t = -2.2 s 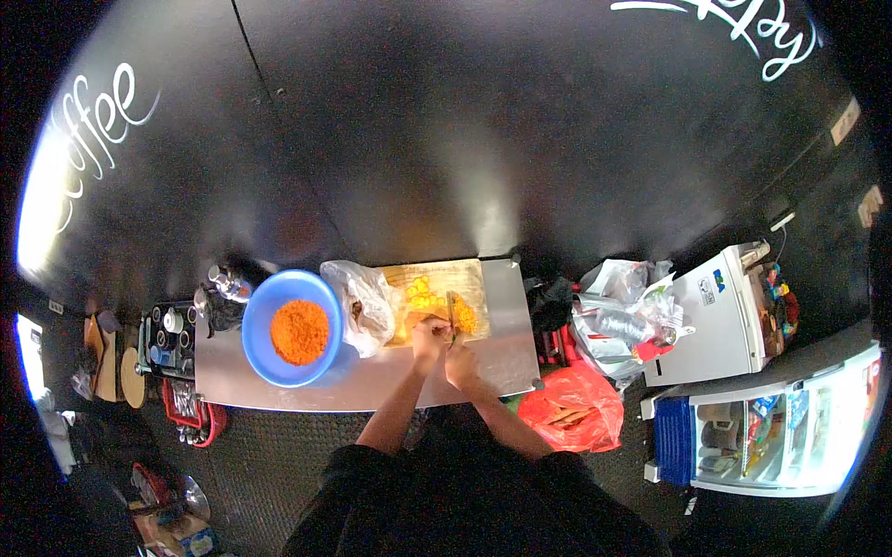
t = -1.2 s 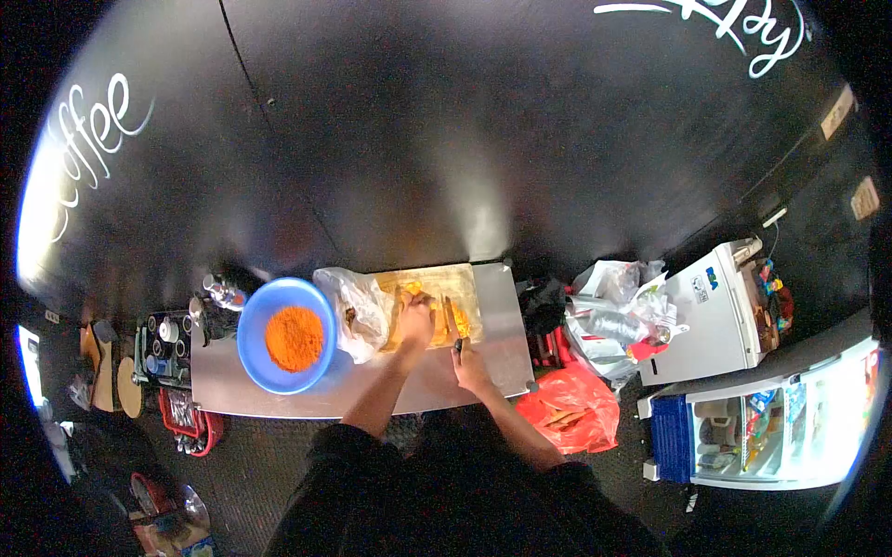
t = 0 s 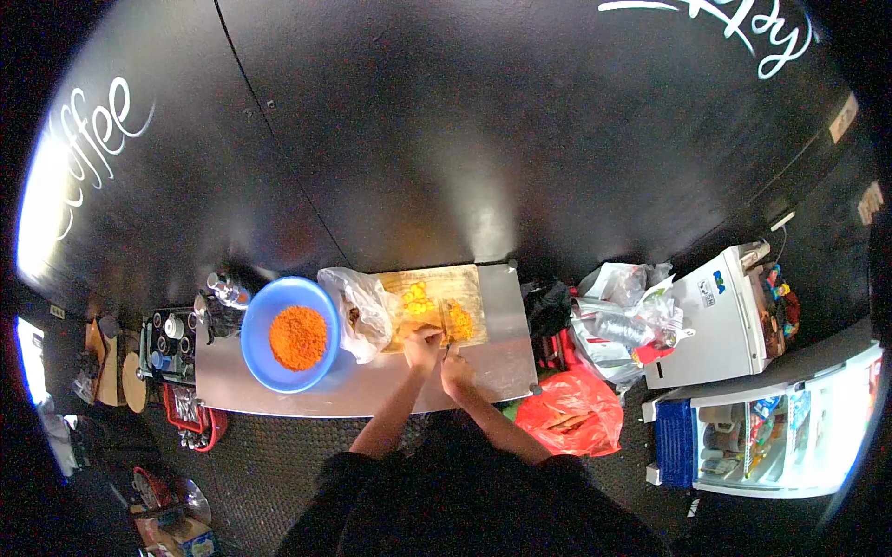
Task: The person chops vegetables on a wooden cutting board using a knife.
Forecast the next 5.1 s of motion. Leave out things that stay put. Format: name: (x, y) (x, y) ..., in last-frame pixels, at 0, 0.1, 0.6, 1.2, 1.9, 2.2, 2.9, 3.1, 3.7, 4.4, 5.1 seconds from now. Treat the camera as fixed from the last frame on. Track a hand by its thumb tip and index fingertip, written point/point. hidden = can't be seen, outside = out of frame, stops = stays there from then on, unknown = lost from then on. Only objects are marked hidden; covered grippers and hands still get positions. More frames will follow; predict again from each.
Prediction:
left hand: (439, 334)/(440, 331) (439, 335)/(440, 332) (439, 336)/(436, 329) (436, 339)/(430, 333) (439, 333)/(440, 328) (423, 310)/(418, 300) (417, 312)/(416, 309) (421, 330)/(421, 326) (441, 333)/(438, 329) stops

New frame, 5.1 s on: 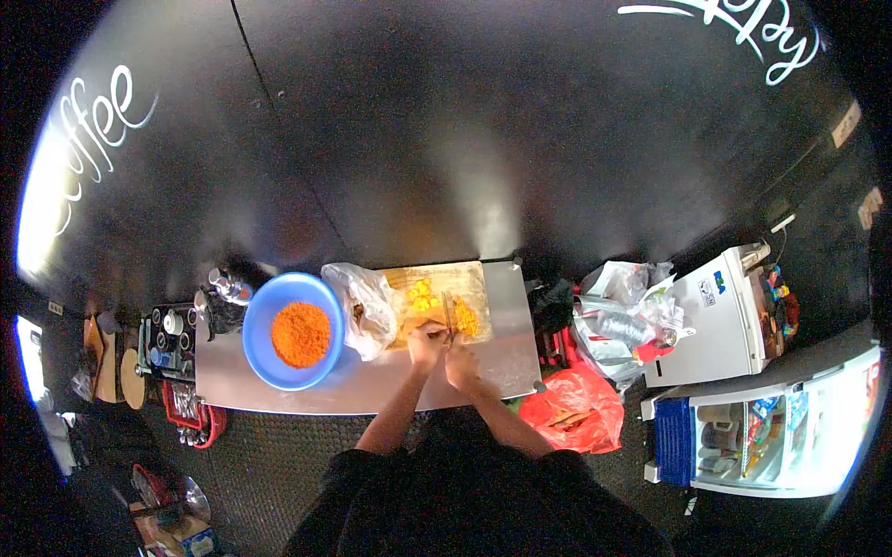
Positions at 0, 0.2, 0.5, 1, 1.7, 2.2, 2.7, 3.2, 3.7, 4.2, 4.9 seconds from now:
left hand: (446, 331)/(445, 327) (444, 334)/(443, 329) (444, 333)/(444, 329) (443, 334)/(442, 328) (438, 310)/(435, 298) (436, 310)/(434, 306) (439, 331)/(442, 328) (441, 332)/(439, 329) (441, 334)/(433, 328) (443, 339)/(441, 336) (438, 336)/(433, 334)

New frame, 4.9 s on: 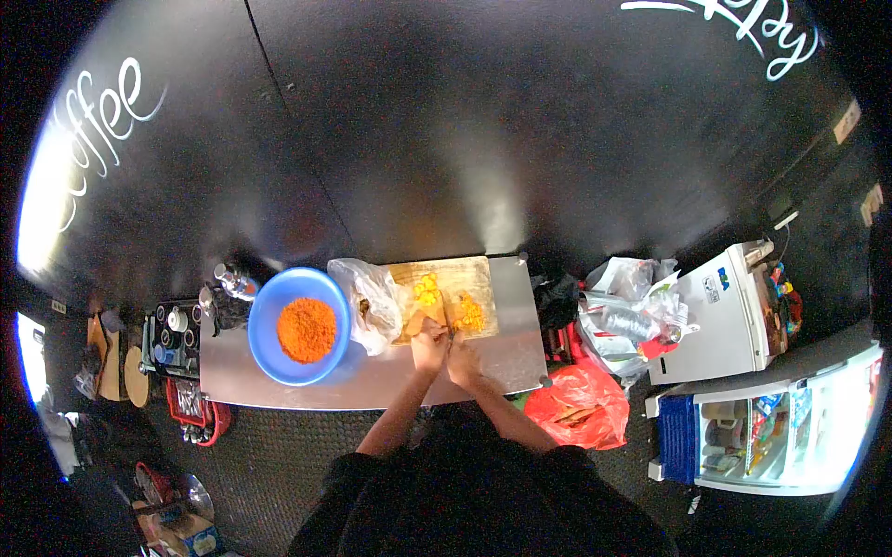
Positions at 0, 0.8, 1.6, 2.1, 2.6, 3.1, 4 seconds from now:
black-handled kitchen knife: (447, 319) (456, 311) (475, 329) (486, 339) (482, 331) (482, 312) (495, 320)
left hand: (445, 331)/(439, 329) (451, 322)/(448, 315) (474, 317)/(462, 314) (474, 300)/(464, 302) (458, 308)/(458, 305) (460, 311)/(455, 313) (482, 301)/(444, 276)
right hand: (448, 345)/(461, 331) (458, 334)/(467, 327) (473, 335)/(468, 335) (487, 348)/(484, 352) (479, 350)/(484, 351) (493, 337)/(503, 322) (517, 343)/(518, 326)

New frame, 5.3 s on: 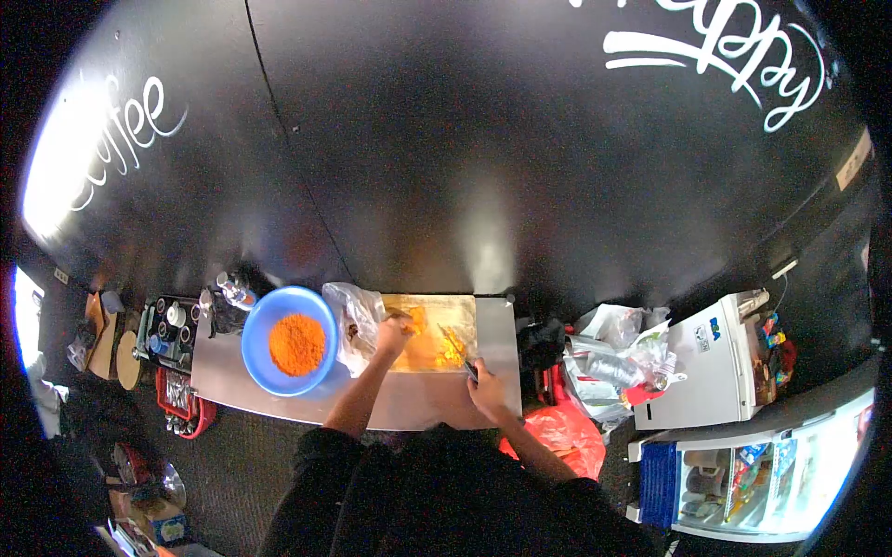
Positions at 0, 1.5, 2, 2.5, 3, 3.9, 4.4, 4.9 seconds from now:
black-handled kitchen knife: (461, 356) (444, 365) (441, 362) (437, 357) stops
left hand: (409, 330)/(410, 321) (429, 357)/(428, 354) stops
right hand: (471, 378)/(477, 366) (447, 385)/(459, 377) (439, 385)/(450, 378) (435, 376)/(446, 368) (433, 380)/(445, 374) (426, 379)/(436, 369) (429, 374)/(441, 370) (435, 376)/(448, 364)

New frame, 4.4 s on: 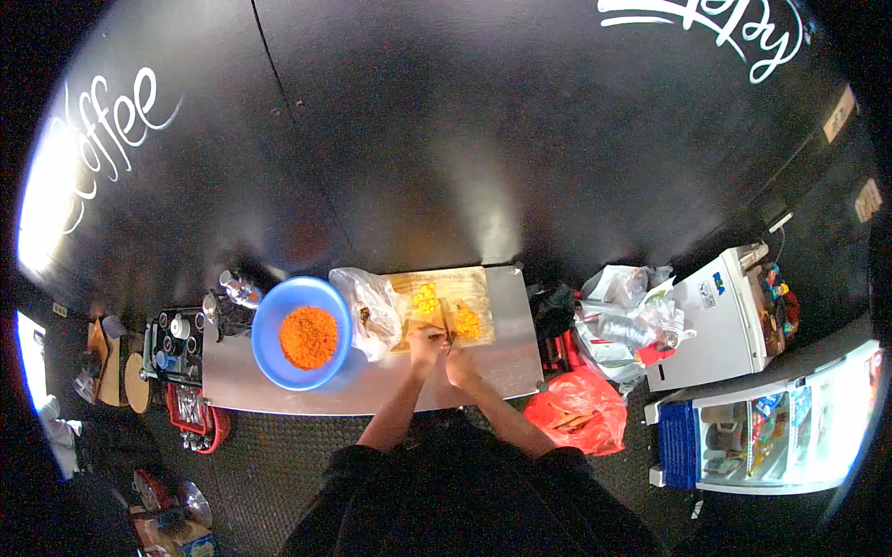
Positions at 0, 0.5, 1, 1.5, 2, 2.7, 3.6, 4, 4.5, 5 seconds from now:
black-handled kitchen knife: (447, 327) (454, 328) (457, 323) (470, 331) (479, 342) (474, 339) (465, 339) (464, 337) (459, 333) (456, 331)
left hand: (444, 336)/(444, 331) (443, 335)/(443, 331) (460, 325)/(430, 298) (472, 328)/(449, 287) (468, 313)/(457, 308) (411, 310)/(413, 303) (417, 305)/(418, 299) (451, 334)/(448, 329) stops
right hand: (447, 350)/(459, 344) (454, 350)/(466, 337) (474, 352)/(480, 338) (485, 354)/(488, 340) (492, 363)/(496, 348) (481, 357)/(487, 347) (471, 359)/(478, 345) (468, 357)/(477, 349) (460, 356)/(469, 349) (455, 350)/(465, 339)

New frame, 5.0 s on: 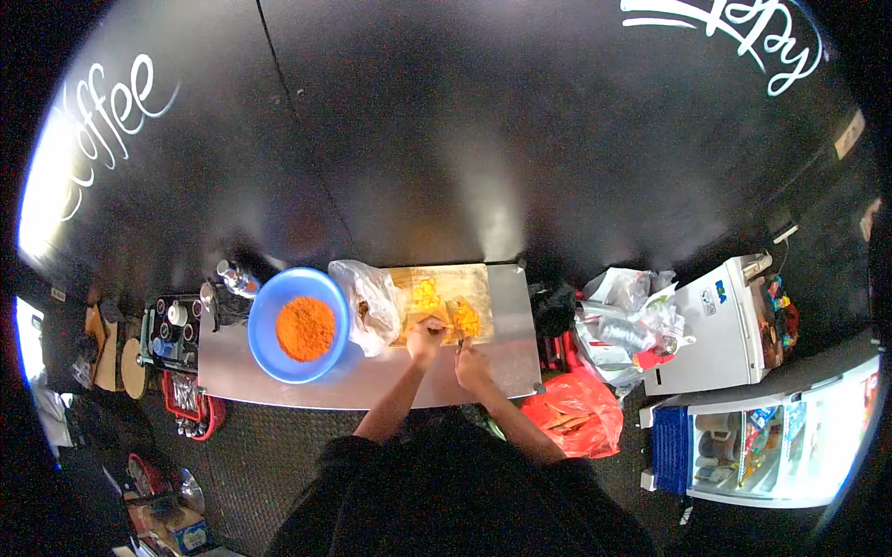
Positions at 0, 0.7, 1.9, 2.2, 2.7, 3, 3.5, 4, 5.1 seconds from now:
left hand: (448, 330)/(442, 326) (447, 331)/(444, 327) (443, 330)/(444, 328) (442, 331)/(443, 327) (442, 330)/(442, 328) (442, 330)/(443, 327) (440, 321)/(441, 316) (437, 302)/(438, 295) (449, 328)/(448, 325)

